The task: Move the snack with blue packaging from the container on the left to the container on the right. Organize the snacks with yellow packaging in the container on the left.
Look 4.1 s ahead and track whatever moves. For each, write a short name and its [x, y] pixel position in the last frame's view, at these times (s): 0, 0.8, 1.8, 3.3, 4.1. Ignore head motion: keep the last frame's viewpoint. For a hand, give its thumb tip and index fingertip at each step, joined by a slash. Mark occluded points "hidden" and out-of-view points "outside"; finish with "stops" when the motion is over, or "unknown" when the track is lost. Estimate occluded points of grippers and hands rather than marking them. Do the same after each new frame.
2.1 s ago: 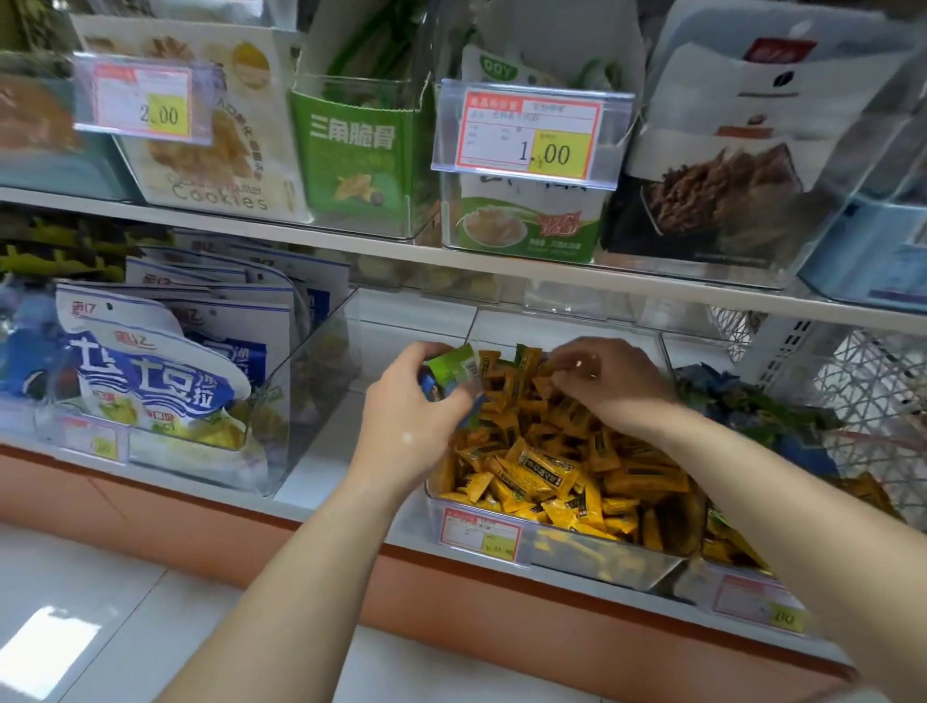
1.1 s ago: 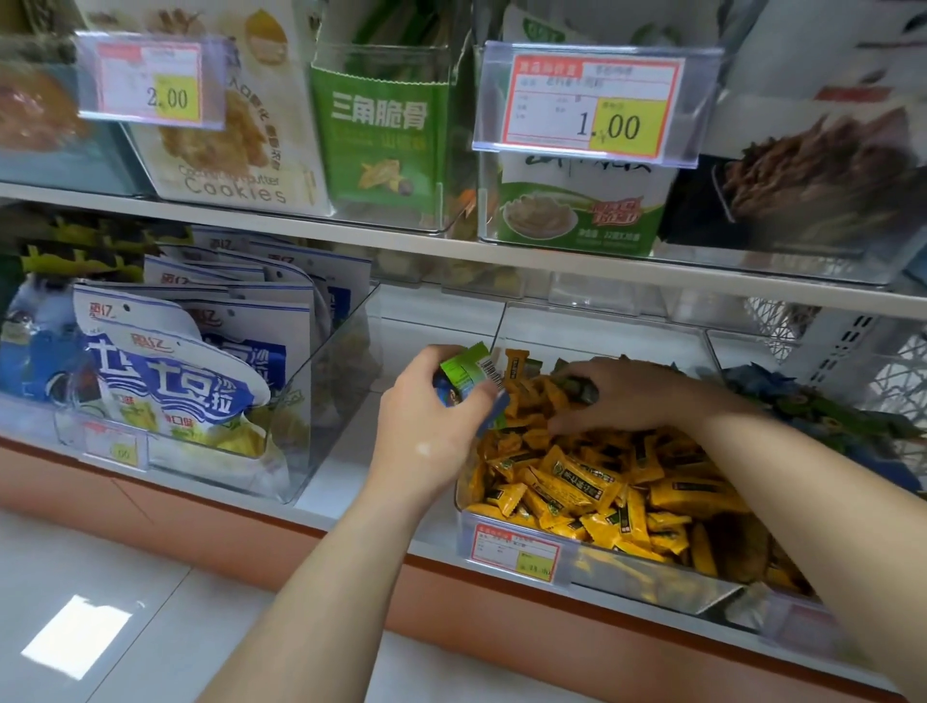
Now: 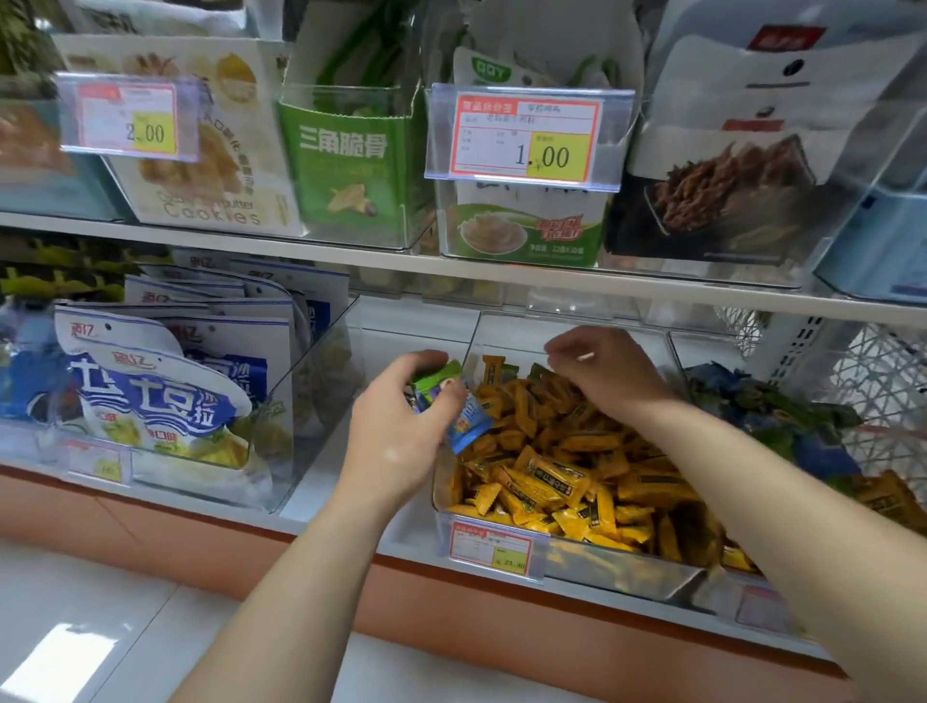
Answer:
bunch of blue-green snack packets: [437, 391] [433, 389] [520, 406] hidden hidden
blue-green snack packet: [463, 416] [460, 417] [547, 444] hidden hidden
left hand: [456, 383]/[451, 357] [455, 382]/[447, 360] [549, 408]/[544, 377] [601, 389]/[571, 365] [557, 363]/[556, 367]
right hand: [547, 354]/[540, 349] [471, 382]/[494, 383] [648, 408]/[642, 380] [653, 445]/[665, 365] [650, 448]/[652, 385]

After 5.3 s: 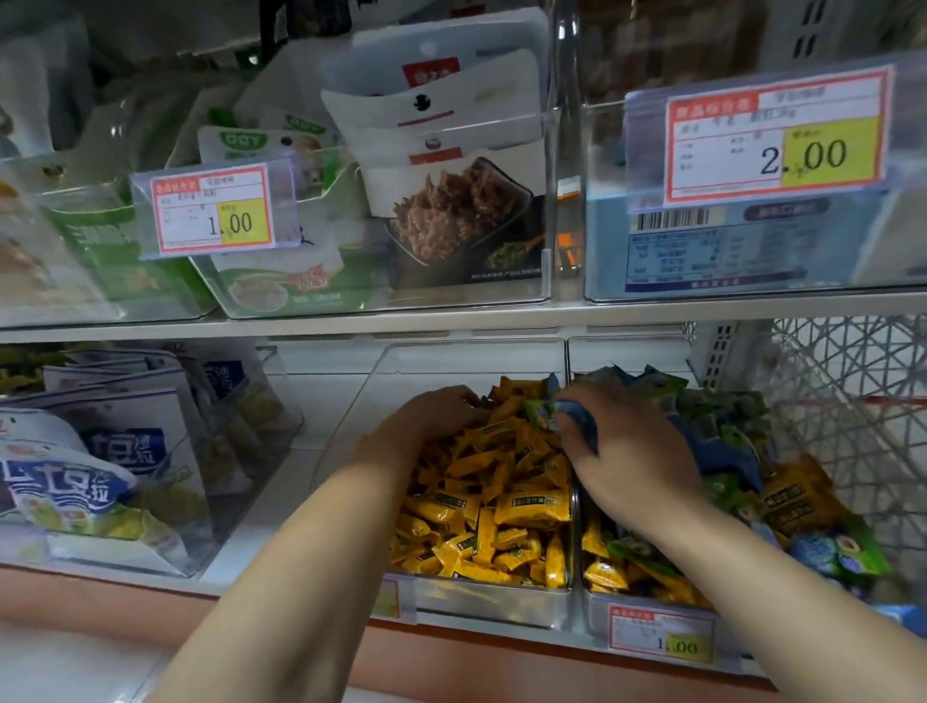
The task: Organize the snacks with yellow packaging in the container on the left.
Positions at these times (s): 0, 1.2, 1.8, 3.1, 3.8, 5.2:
blue-green snack packet: [562, 416] [564, 420] [565, 419] [759, 402] hidden hidden
blue-green snack packet: hidden hidden [460, 386] [667, 470] hidden hidden
left hand: [494, 413]/[476, 404] [488, 396]/[470, 387] [478, 392]/[473, 389] [691, 494]/[674, 420] [510, 400]/[528, 395] [527, 394]/[517, 394]
right hand: [559, 414]/[551, 397] [561, 415]/[556, 400] [564, 415]/[556, 400] [729, 398]/[740, 390] [577, 436]/[590, 371] [555, 450]/[562, 386]

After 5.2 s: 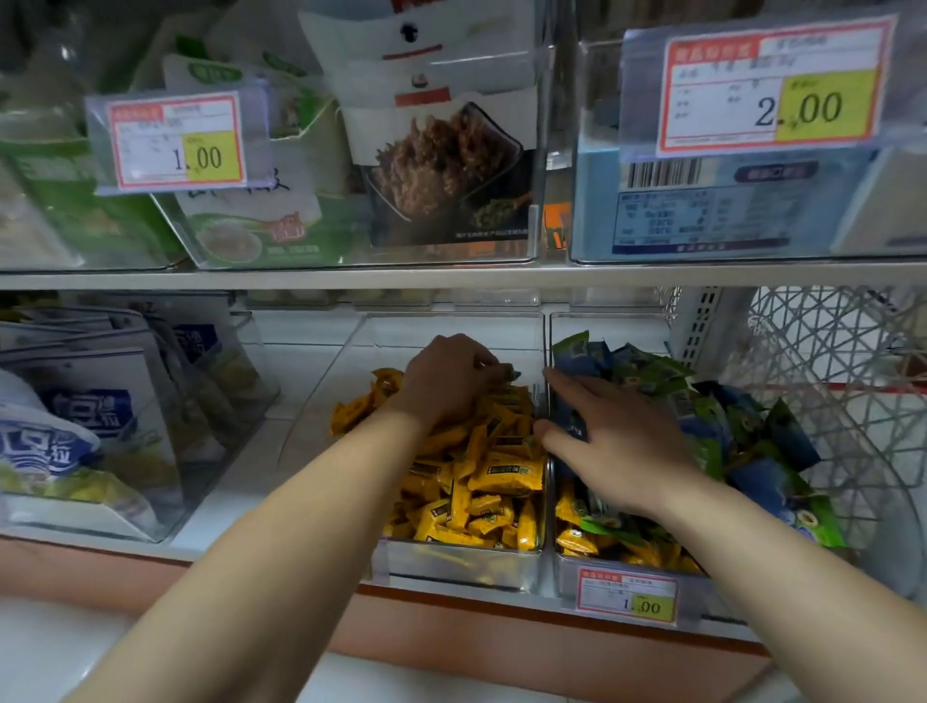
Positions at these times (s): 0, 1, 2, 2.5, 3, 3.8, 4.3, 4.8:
blue-green snack packet: hidden hidden [474, 374] [508, 375] [633, 402] hidden hidden hidden
pile of yellow snack packets: [471, 471] [471, 471] [471, 471] [471, 471] [426, 448] [434, 466] [456, 463] [462, 461]
left hand: [507, 367]/[497, 368] [469, 357]/[473, 362] [476, 395]/[476, 370] [500, 375]/[489, 365] [520, 463]/[523, 419] [495, 444]/[494, 405] [511, 396]/[505, 355] [527, 403]/[524, 400]
right hand: [533, 419]/[543, 358] [599, 380]/[597, 379] [533, 423]/[539, 365] [529, 386]/[530, 346] [632, 405]/[631, 390] [532, 437]/[535, 376] stops

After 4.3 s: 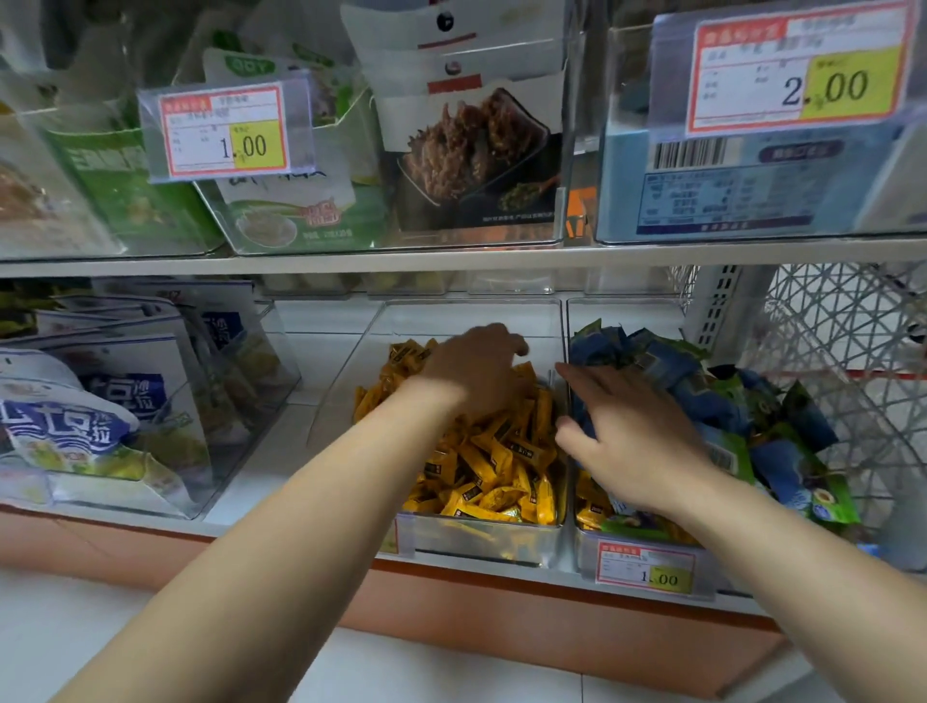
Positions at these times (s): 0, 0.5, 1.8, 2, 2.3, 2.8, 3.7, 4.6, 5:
blue-green snack packet: hidden hidden hidden hidden hidden hidden [528, 504] [572, 393] [592, 403]
pile of yellow snack packets: [478, 442] [483, 443] [462, 438] [435, 427] [446, 430] [458, 431] [444, 421] [439, 427] [439, 427]
left hand: [529, 380]/[522, 341] [544, 388]/[540, 385] [467, 398]/[466, 375] [528, 457]/[530, 435] [504, 485]/[506, 450] [463, 399]/[459, 379] [534, 512]/[536, 489] [523, 426]/[528, 406] [520, 564]/[522, 509]
right hand: [553, 414]/[557, 360] [558, 414]/[555, 361] [646, 359]/[644, 333] [656, 379]/[668, 333] [536, 441]/[535, 387] [540, 444]/[531, 396] [549, 451]/[530, 414] [573, 398]/[568, 381] [573, 407]/[570, 380]

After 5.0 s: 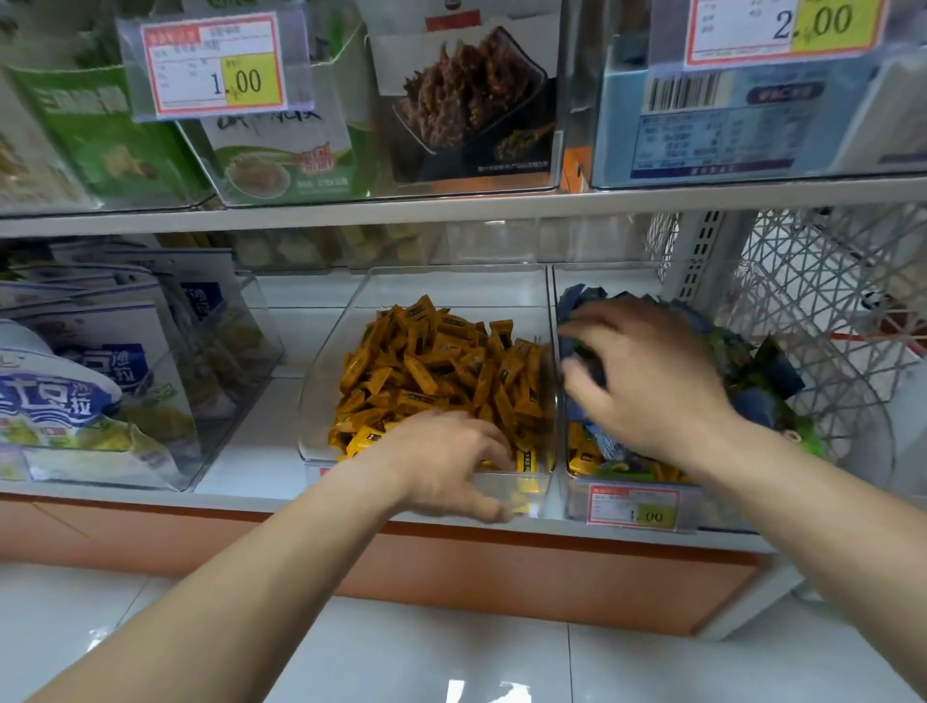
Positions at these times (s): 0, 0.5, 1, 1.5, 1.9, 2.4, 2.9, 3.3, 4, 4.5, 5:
blue-green snack packet: hidden hidden hidden hidden hidden [279, 448] [279, 448] [324, 446] [311, 426] [470, 360] [588, 348]
pile of yellow snack packets: [442, 384] [420, 391] [402, 377] [399, 383] [427, 389] [432, 387] [444, 392] [460, 386] stops
clear plastic snack bin: [442, 399] [416, 401] [421, 399] [425, 401] [427, 397] [423, 400] [434, 396] [434, 401] [431, 397] [440, 399] [442, 398]
left hand: [515, 512]/[515, 464] [444, 483]/[455, 407] [319, 394]/[314, 337] [300, 401]/[307, 361] [298, 402]/[312, 363] [299, 404]/[312, 364] [321, 405]/[335, 376] [320, 406]/[334, 370] [317, 407]/[337, 390] [328, 413]/[335, 384] [418, 404]/[378, 377]
right hand: [565, 359]/[561, 336] [507, 435]/[518, 448] [364, 438]/[340, 412] [333, 424]/[320, 420] [456, 420]/[468, 418] [386, 447]/[377, 452] [427, 422]/[445, 433] [366, 450]/[359, 442] [380, 403]/[360, 403] [529, 330]/[522, 340] [603, 345]/[607, 347]

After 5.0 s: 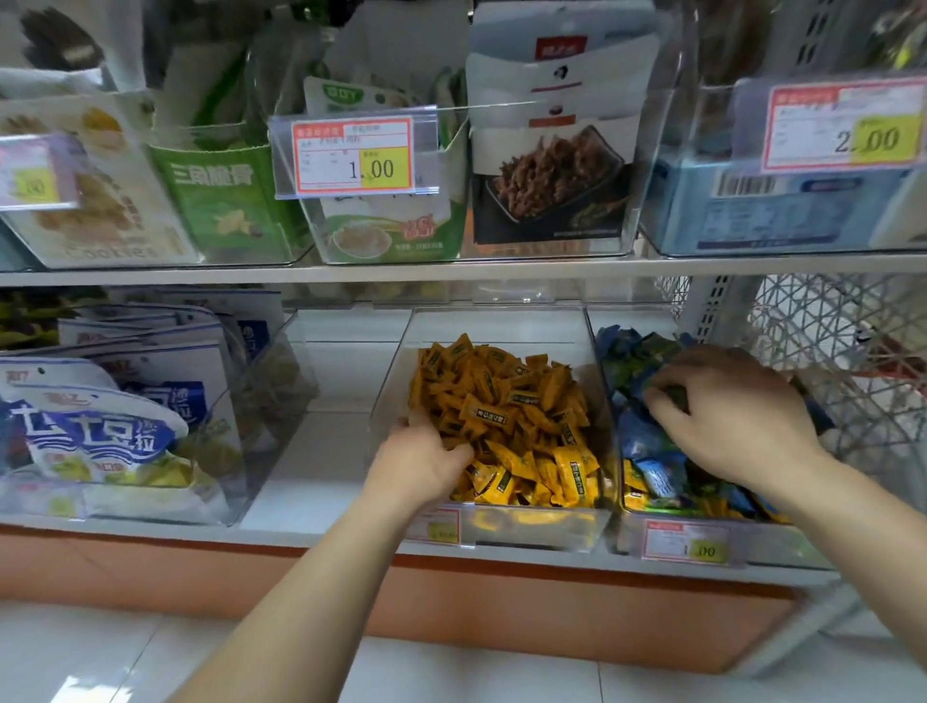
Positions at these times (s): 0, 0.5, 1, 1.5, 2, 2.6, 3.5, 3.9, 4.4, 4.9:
blue-green snack packet: hidden hidden hidden [452, 390] [470, 445] [670, 355] hidden hidden hidden hidden
left hand: [470, 440]/[426, 413] [494, 430]/[456, 397] [492, 424]/[475, 404] [450, 366]/[465, 381] [461, 407]/[473, 394] [474, 411]/[481, 400] [378, 410]/[386, 397] stops
right hand: [652, 386]/[652, 388] [488, 431]/[468, 383] [495, 468]/[488, 405] [484, 375]/[470, 360] [462, 454]/[461, 405] [650, 357]/[652, 351] [415, 504]/[409, 444] [438, 454]/[435, 416] [465, 405]/[467, 361] [447, 488]/[431, 418]

